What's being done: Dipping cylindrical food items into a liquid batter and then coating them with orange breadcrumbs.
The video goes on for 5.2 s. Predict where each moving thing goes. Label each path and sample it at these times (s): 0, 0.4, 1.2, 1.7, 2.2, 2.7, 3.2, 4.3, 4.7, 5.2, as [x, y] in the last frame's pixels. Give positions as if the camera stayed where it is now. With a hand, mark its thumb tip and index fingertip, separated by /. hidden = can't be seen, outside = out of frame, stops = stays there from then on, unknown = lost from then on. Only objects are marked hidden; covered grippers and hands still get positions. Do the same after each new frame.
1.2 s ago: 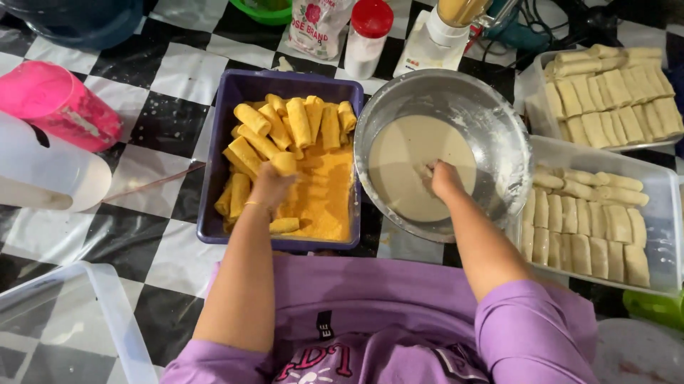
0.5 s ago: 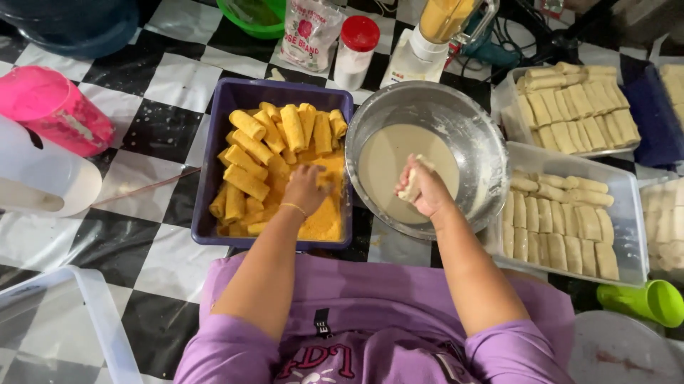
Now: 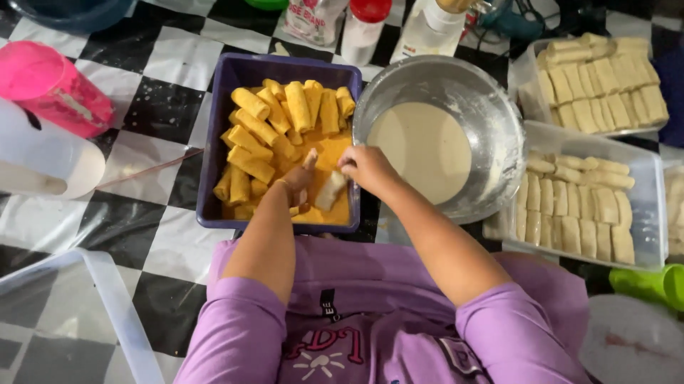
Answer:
rolled pastry: [330, 190] [307, 177] [335, 190] [332, 204] [322, 207] [322, 207] [322, 207] hidden hidden hidden
rolled pastry: hidden hidden [550, 191] [426, 171] [424, 165] [364, 163] [314, 172] [321, 177] [331, 202] [325, 196]
rolled pastry: hidden hidden hidden hidden hidden hidden hidden [605, 222] [432, 158] [427, 155]
left hand: [317, 158]/[316, 177] [305, 182]/[296, 181] [331, 207]/[328, 189] [348, 203]/[337, 207] [317, 188]/[310, 177] [316, 185]/[308, 192] [330, 187]/[313, 175] [326, 188]/[318, 182] [335, 220]/[329, 198] [343, 205]/[326, 183]
right hand: [341, 173]/[340, 168] [509, 177]/[511, 172] [557, 189]/[557, 178] [423, 176]/[430, 170] [431, 150]/[418, 155] [375, 175]/[370, 148] [452, 149]/[453, 141] [609, 219]/[604, 223] [433, 169]/[438, 158] [419, 140]/[415, 139]

